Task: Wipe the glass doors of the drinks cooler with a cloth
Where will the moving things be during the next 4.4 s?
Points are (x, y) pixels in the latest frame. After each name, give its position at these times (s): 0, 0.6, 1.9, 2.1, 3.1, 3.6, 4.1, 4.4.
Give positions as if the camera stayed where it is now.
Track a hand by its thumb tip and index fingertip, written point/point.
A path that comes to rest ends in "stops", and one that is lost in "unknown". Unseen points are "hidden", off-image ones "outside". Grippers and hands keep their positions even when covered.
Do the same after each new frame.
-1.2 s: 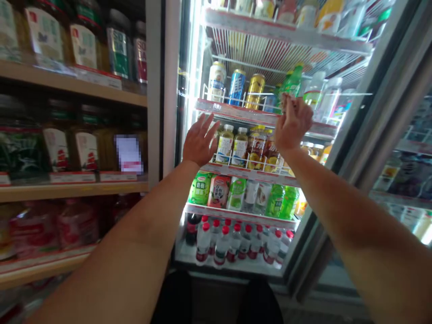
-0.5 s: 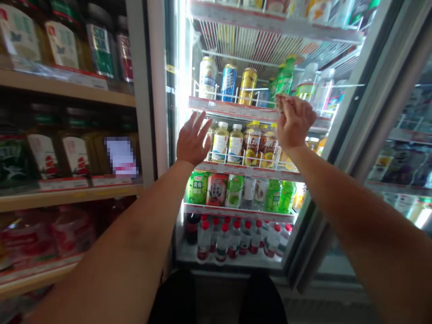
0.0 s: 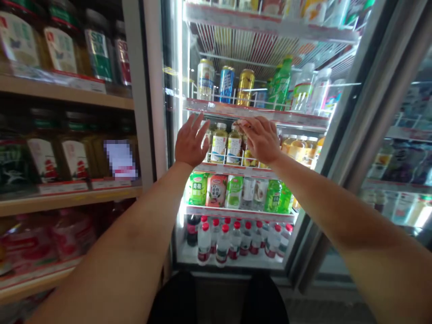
crumpled beige-brown patterned cloth: (243, 126) (276, 114) (291, 109) (276, 121) (280, 116) (274, 120) (283, 109) (282, 106)
right hand: (247, 137)/(237, 123) (277, 128)/(272, 109) (290, 122)/(288, 103) (277, 133)/(271, 117) (283, 129)/(278, 112) (277, 130)/(270, 115) (284, 121)/(279, 103) (285, 120)/(278, 101)

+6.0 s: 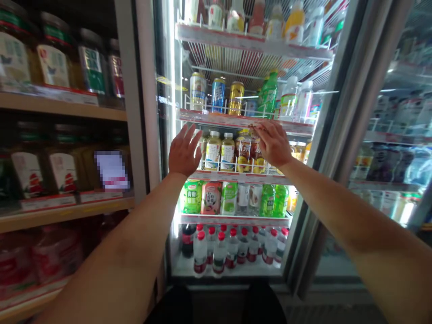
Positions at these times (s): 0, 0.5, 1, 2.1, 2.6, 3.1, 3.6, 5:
crumpled beige-brown patterned cloth: (257, 130) (257, 131) (245, 130) (225, 169) (248, 164) (271, 168) (286, 180) (242, 209)
left hand: (200, 147)/(203, 131) (200, 147)/(203, 131) (199, 148)/(202, 131) (199, 148)/(202, 132) (204, 161)/(202, 145) (207, 177)/(204, 161) (207, 178)/(204, 162) (239, 208)/(246, 202)
right hand: (261, 136)/(252, 123) (261, 137)/(253, 125) (251, 139)/(244, 126) (228, 175)/(218, 166) (251, 171)/(243, 161) (272, 177)/(266, 166) (288, 190)/(285, 176) (266, 187)/(268, 171)

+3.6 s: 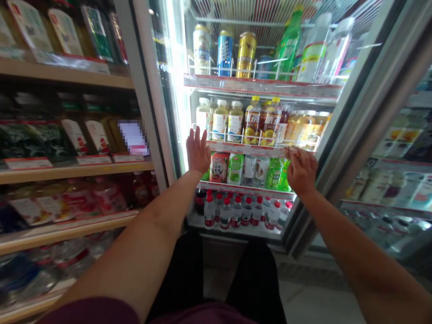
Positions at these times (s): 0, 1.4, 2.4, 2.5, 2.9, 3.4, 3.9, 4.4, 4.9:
crumpled beige-brown patterned cloth: (291, 153) (242, 178) (211, 161) (209, 155) (200, 161) (193, 163) (195, 167) (201, 163) (218, 165)
left hand: (209, 147)/(206, 131) (239, 177)/(246, 172) (204, 162)/(214, 153) (199, 161)/(207, 149) (192, 167)/(200, 156) (188, 170)/(188, 159) (189, 172)/(195, 161) (203, 172)/(205, 161) (215, 173)/(219, 164)
right hand: (292, 163)/(290, 148) (267, 158)/(271, 142) stops

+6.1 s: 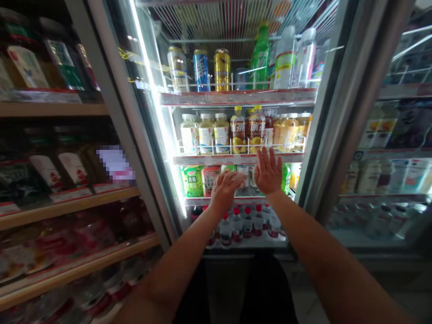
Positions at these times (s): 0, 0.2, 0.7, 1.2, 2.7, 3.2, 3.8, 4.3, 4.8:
crumpled beige-brown patterned cloth: (239, 180) (236, 190) (258, 198) (264, 211) (215, 208) (216, 203) (231, 196) (259, 182) (287, 178)
left hand: (238, 185)/(244, 178) (234, 194)/(242, 186) (254, 220)/(258, 204) (201, 201)/(202, 189) (201, 204)/(201, 194) (200, 202)/(199, 192) (197, 192)/(197, 183) (199, 181)/(197, 168) (199, 181)/(196, 167)
right hand: (256, 166)/(257, 151) (255, 168)/(259, 152) (259, 206)/(261, 191) (266, 222)/(255, 214) (212, 220)/(204, 215) (210, 211)/(204, 205) (229, 203)/(223, 197) (258, 192)/(254, 183) (283, 185)/(285, 175)

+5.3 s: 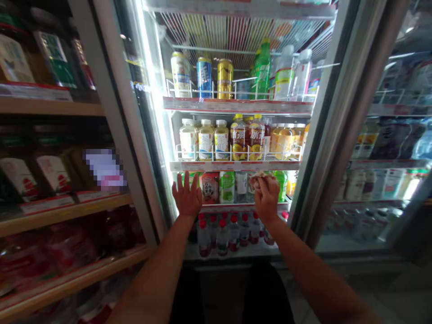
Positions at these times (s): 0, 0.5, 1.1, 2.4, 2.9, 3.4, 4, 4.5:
crumpled beige-brown patterned cloth: (259, 182) (221, 181) (206, 151) (296, 151) (271, 143) (221, 137) (194, 126) (214, 90)
left hand: (199, 188)/(197, 174) (199, 188)/(198, 175) (199, 188)/(198, 175) (196, 159)/(193, 142) stops
right hand: (260, 187)/(256, 176) (221, 189)/(214, 181) (206, 162)/(200, 151) (294, 158)/(294, 146) (269, 150)/(265, 138) (221, 146)/(213, 137) (197, 132)/(189, 122) (218, 109)/(207, 89)

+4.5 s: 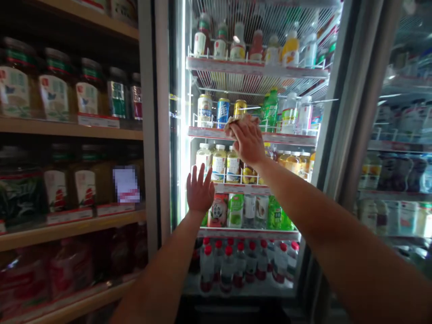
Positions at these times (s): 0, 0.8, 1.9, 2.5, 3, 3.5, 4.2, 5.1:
crumpled beige-brown patterned cloth: (236, 125) (295, 136) (308, 144) (301, 114) (294, 87) outside outside outside
left hand: (212, 183)/(212, 168) (212, 183)/(212, 168) (207, 145)/(207, 125) (206, 150)/(204, 129) (207, 96)/(213, 79) (221, 2)/outside outside outside
right hand: (237, 139)/(229, 124) (292, 149)/(292, 133) (304, 152)/(303, 140) unknown

